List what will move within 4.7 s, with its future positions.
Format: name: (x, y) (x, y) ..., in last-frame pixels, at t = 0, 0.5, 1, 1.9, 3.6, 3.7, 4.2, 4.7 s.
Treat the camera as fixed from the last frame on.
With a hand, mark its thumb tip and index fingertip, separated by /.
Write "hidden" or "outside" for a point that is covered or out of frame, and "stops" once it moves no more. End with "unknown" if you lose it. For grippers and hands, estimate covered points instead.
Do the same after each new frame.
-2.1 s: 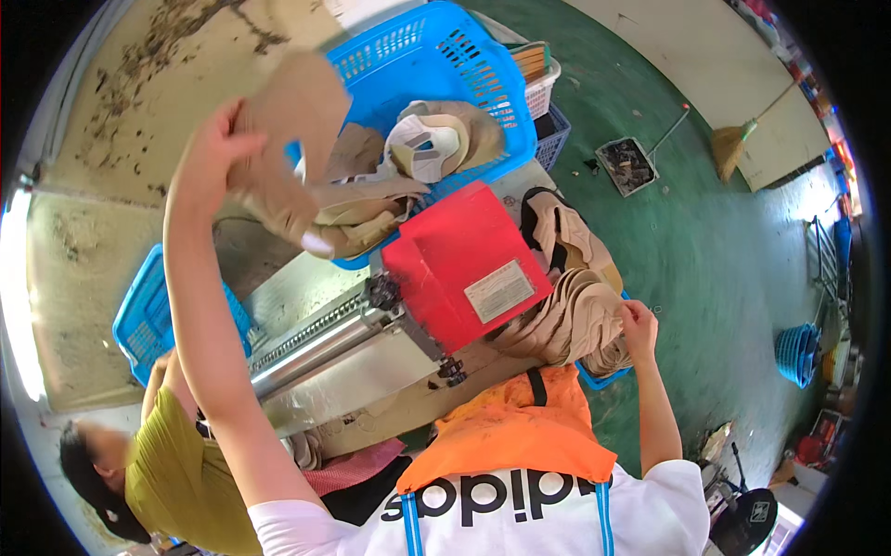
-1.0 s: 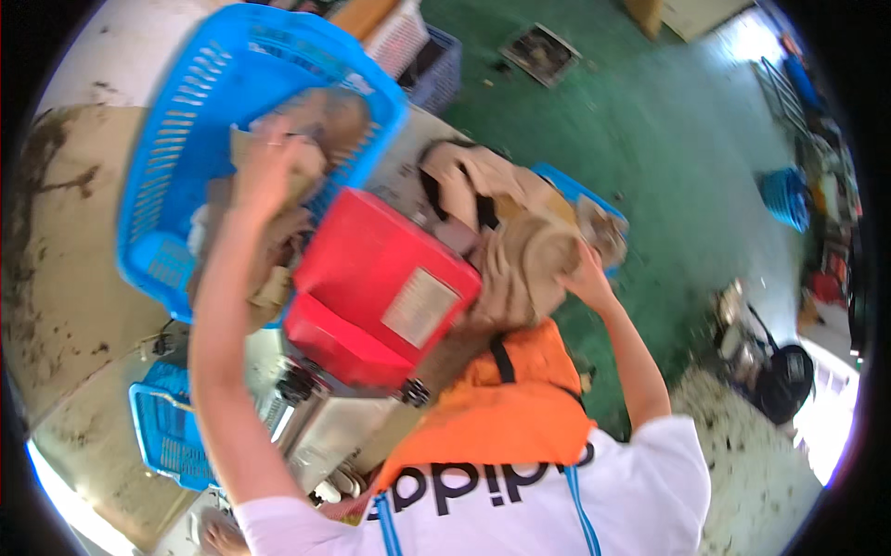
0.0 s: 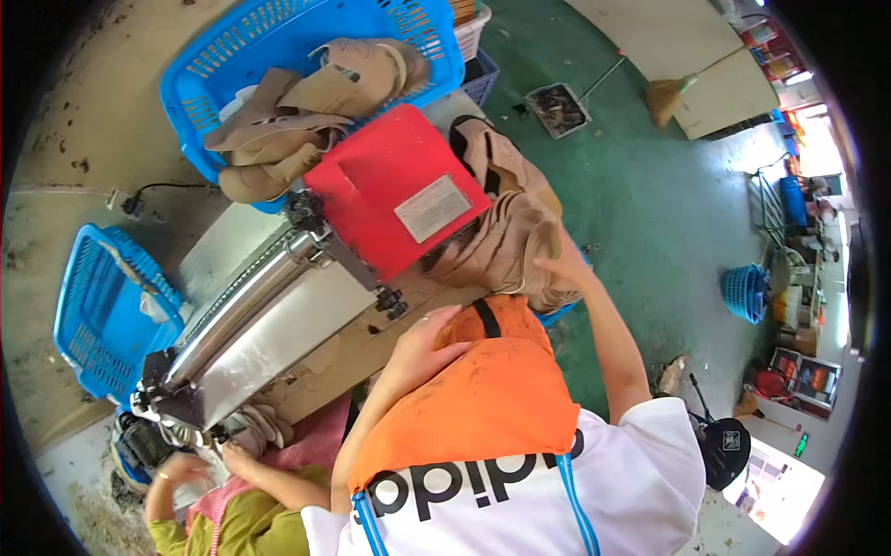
tan shoe upper: (536, 243) (493, 291) (321, 372) (279, 262) (344, 87) stops
tan shoe upper: hidden hidden hidden hidden (477, 288) (465, 294) (368, 364) (298, 382)
left hand: (464, 347)/(455, 307) (477, 337)/(466, 293) (297, 411)/(265, 383) (241, 258)/(231, 261) (412, 291)/(412, 265) (422, 318)/(406, 286) (314, 381)/(307, 386) (259, 388)/(258, 372)
right hand: (543, 256)/(557, 225) (508, 294)/(484, 285) (369, 361)/(329, 325) (364, 367)/(358, 369) (516, 243)/(510, 228) (499, 250)/(491, 236) (417, 362)/(402, 334) (397, 374)/(397, 365)

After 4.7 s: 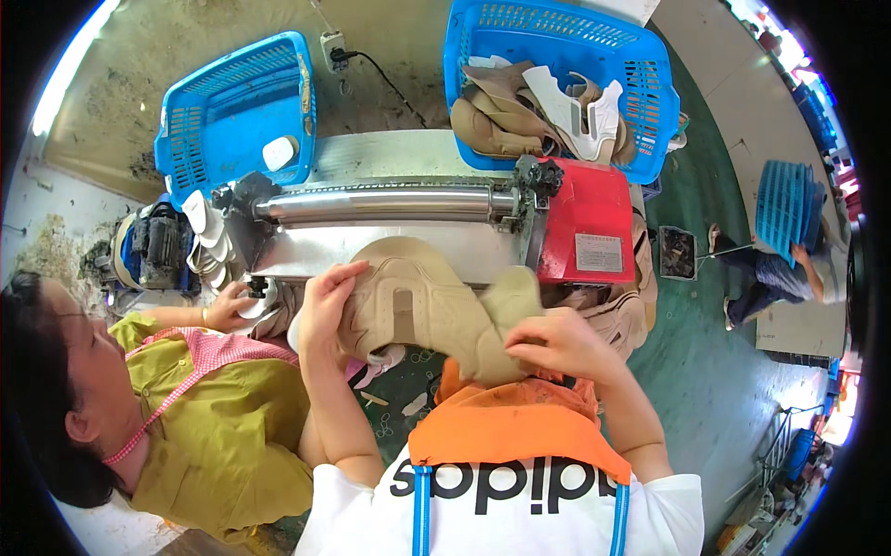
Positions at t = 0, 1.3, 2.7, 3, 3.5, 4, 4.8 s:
tan shoe upper: (411, 299) (412, 287) (409, 197) (438, 57) (588, 42) (569, 112) (569, 112)
tan shoe upper: (512, 299) (595, 216) (605, 224) (605, 224) (585, 237) (593, 280) (413, 280)
left hand: (354, 277)/(365, 264) (375, 309)/(385, 278) (399, 170)/(385, 160) (423, 46)/(427, 21) (581, 51)/(571, 41) (545, 273)/(539, 175) (369, 266)/(372, 250)
right hand: (516, 351)/(518, 344) (625, 209)/(631, 186) (469, 306)/(457, 317) (632, 255)/(645, 243) (616, 250)/(643, 233) (625, 321)/(630, 302) (457, 287)/(444, 269)

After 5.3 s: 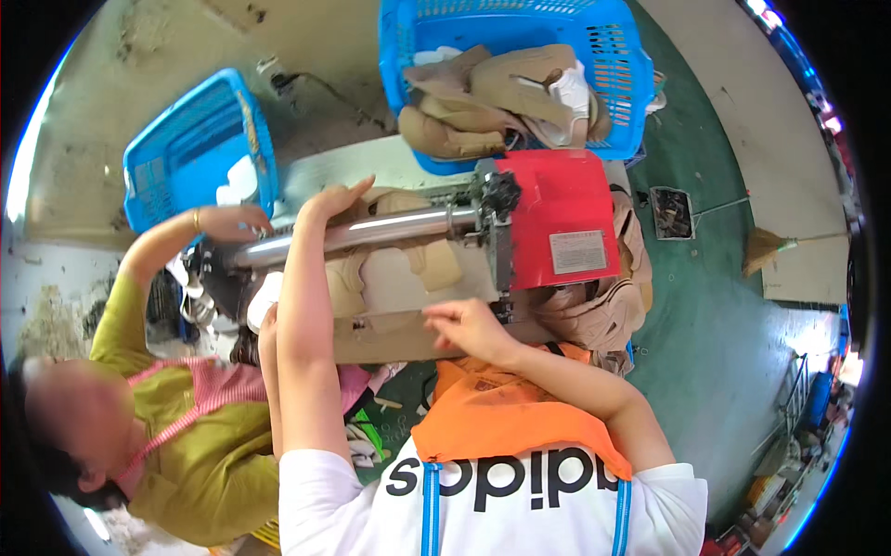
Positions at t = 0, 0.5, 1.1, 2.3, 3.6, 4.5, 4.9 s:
tan shoe upper: (393, 243) outside (534, 98) stops
tan shoe upper: hidden hidden (583, 319) (387, 301) (378, 300) (389, 299) (403, 266)
left hand: (367, 190)/(338, 194) outside (500, 108)/(514, 95) (341, 273)/(345, 266) (325, 284)/(332, 270) (352, 291)/(352, 276) (355, 265)/(346, 249)
right hand: (440, 323)/(430, 312) (596, 311)/(587, 303) (614, 330)/(627, 327) (412, 292)/(400, 282) (416, 281)/(408, 263) (426, 291)/(419, 271) (433, 308)/(427, 299)

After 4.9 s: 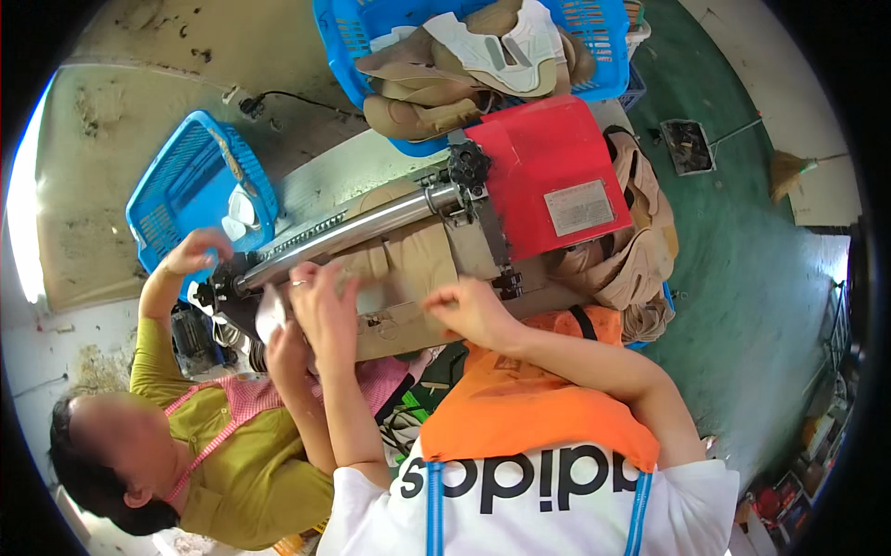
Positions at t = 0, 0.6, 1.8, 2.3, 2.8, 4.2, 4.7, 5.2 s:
tan shoe upper: (397, 257) (333, 152) (482, 45) (482, 45) (482, 45) (479, 53) (443, 15) (499, 50)
tan shoe upper: hidden (649, 267) (633, 256) (419, 320) (382, 312) (255, 77) (286, 46) (349, 14)
left hand: (343, 270)/(331, 256) (296, 134)/(306, 115) (521, 281)/(559, 214) (392, 342)/(373, 303) (349, 330)/(343, 290) (188, 111)/(196, 63) (216, 53)/(249, 14) outside
right hand: (432, 296)/(426, 287) (557, 314)/(549, 313) (651, 274)/(657, 268) (470, 304)/(454, 274) (415, 299)/(403, 273) (484, 20)/(500, 15) outside (541, 53)/(550, 46)

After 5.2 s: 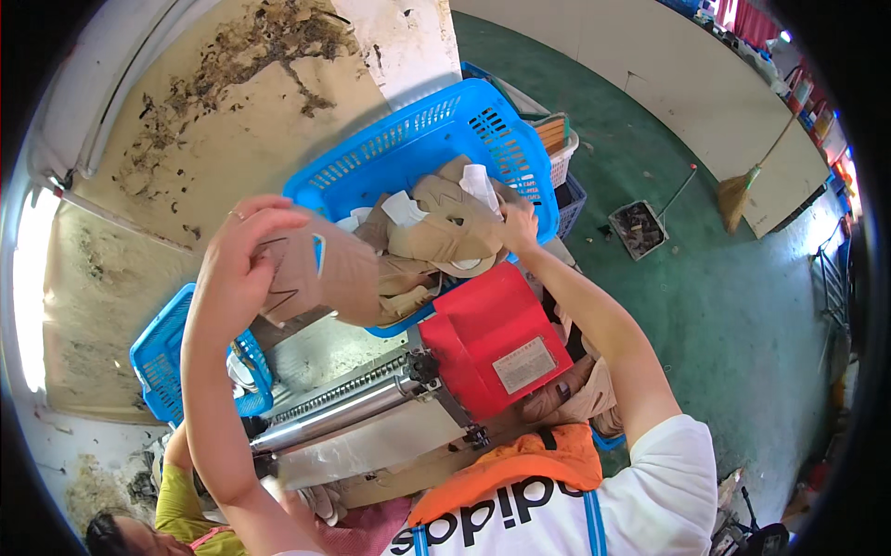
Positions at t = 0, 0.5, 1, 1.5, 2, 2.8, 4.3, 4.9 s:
tan shoe upper: (448, 222) (443, 243) hidden hidden hidden hidden hidden hidden
tan shoe upper: (317, 271) (435, 149) (437, 219) (437, 219) (437, 219) (437, 219) (437, 219) hidden
tan shoe upper: hidden hidden (595, 384) (580, 396) (489, 479) (367, 462) (368, 126) (438, 231)
left hand: (261, 260)/(295, 221) (357, 171)/(367, 135) (384, 257)/(390, 245) (499, 455)/(512, 443) (482, 491)/(479, 459) (331, 452)/(327, 440) (358, 132)/(341, 113) (384, 212)/(377, 205)
right hand: (483, 218)/(490, 206) (471, 162)/(457, 147) (593, 285)/(596, 264) (609, 394)/(610, 392) (529, 462)/(516, 432) (397, 445)/(387, 424) (594, 403)/(589, 403) (586, 404)/(580, 404)

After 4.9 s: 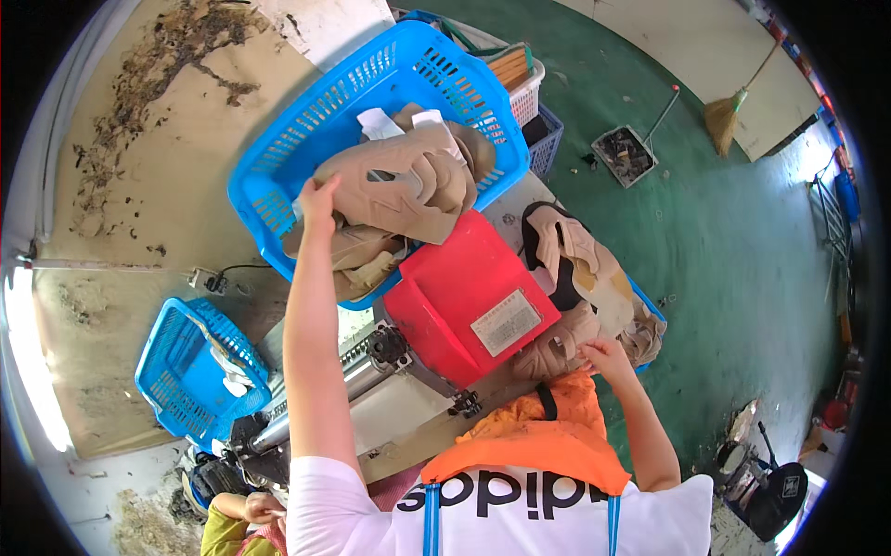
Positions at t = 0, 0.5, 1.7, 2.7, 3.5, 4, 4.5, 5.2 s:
tan shoe upper: (560, 343) (560, 343) (572, 348) (497, 426) (377, 436) (370, 395) (279, 316) (380, 177)
left hand: (339, 175)/(333, 169) (329, 197)/(315, 170) (330, 357)/(329, 351) (478, 442)/(465, 400) (348, 447)/(343, 421) (328, 409)/(312, 401) (236, 309)/(228, 299) (380, 233)/(387, 221)
right hand: (584, 348)/(578, 348) (594, 310)/(608, 294) (578, 327)/(582, 303) (530, 406)/(517, 373) (390, 420)/(382, 397) (419, 421)/(411, 414) (571, 341)/(572, 333) (562, 305)/(573, 298)

